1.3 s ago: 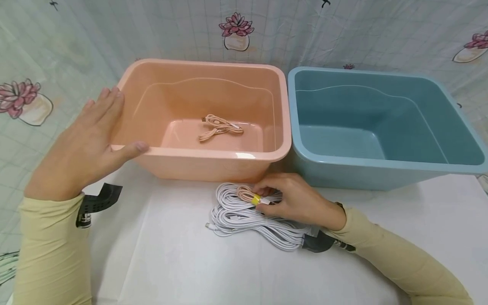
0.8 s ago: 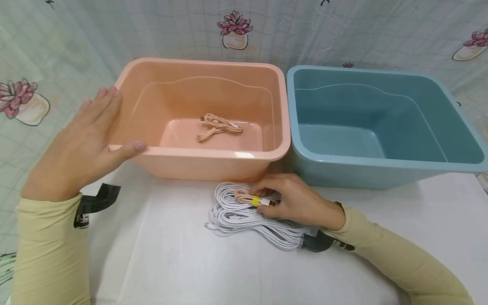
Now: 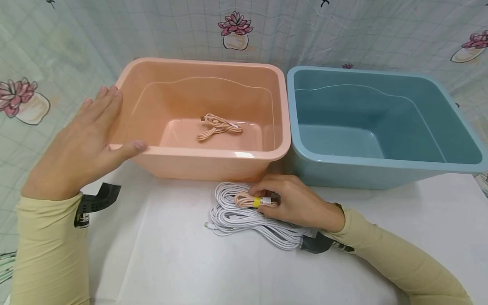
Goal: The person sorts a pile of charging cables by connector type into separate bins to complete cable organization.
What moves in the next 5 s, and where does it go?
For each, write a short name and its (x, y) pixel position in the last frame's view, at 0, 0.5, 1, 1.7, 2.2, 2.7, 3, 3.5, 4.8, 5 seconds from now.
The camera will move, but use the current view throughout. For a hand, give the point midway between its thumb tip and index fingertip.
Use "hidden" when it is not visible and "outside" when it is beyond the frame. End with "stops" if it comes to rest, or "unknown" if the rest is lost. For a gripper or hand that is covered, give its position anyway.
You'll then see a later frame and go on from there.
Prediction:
pink coiled cable with yellow tie: (255, 202) (255, 202) (256, 202) (255, 203) (251, 203) (247, 207) (245, 207) (245, 200) (237, 113) (237, 100)
right hand: (254, 203) (253, 205) (254, 203) (254, 205) (249, 205) (244, 210) (242, 212) (245, 205) (243, 118) (242, 104)

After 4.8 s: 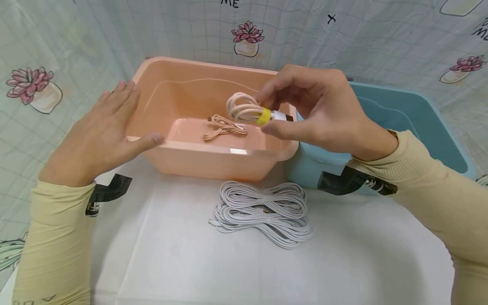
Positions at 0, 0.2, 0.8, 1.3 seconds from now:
pink coiled cable with yellow tie: (258, 113) (259, 101) (256, 73) (244, 66)
right hand: (264, 118) (263, 105) (256, 75) (245, 68)

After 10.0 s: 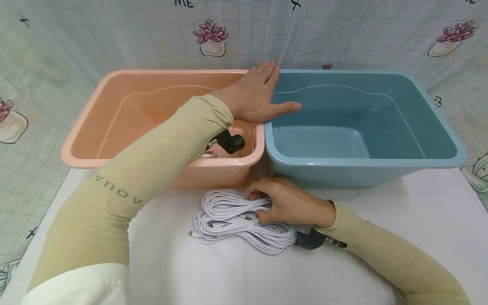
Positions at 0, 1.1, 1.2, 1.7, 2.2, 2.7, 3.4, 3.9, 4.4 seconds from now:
white coiled cable: (245, 204) (246, 206) (246, 207) (246, 208) (248, 206) (250, 204) (247, 210) (255, 215) (275, 199)
right hand: (251, 207) (247, 206) (247, 208) (244, 208) (246, 206) (249, 206) (250, 210) (260, 213) (282, 197)

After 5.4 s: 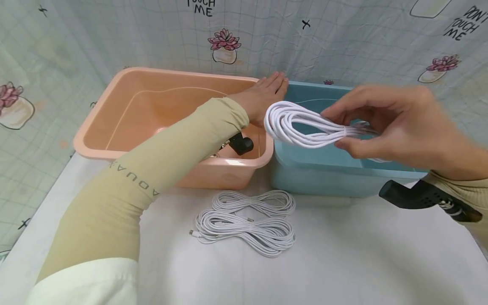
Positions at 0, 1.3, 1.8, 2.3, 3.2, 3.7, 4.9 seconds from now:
white coiled cable: (332, 130) (342, 92) (336, 97) (332, 106) (310, 142) stops
right hand: (335, 134) (337, 89) (331, 95) (326, 103) (325, 102) (326, 100) (301, 118)

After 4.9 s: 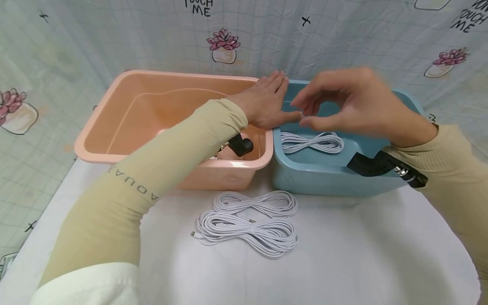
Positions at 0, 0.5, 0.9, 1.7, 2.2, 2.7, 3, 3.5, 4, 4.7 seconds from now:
right hand: (300, 117) (281, 165) (263, 197) (245, 228) (243, 223) (244, 226) (245, 231) stops

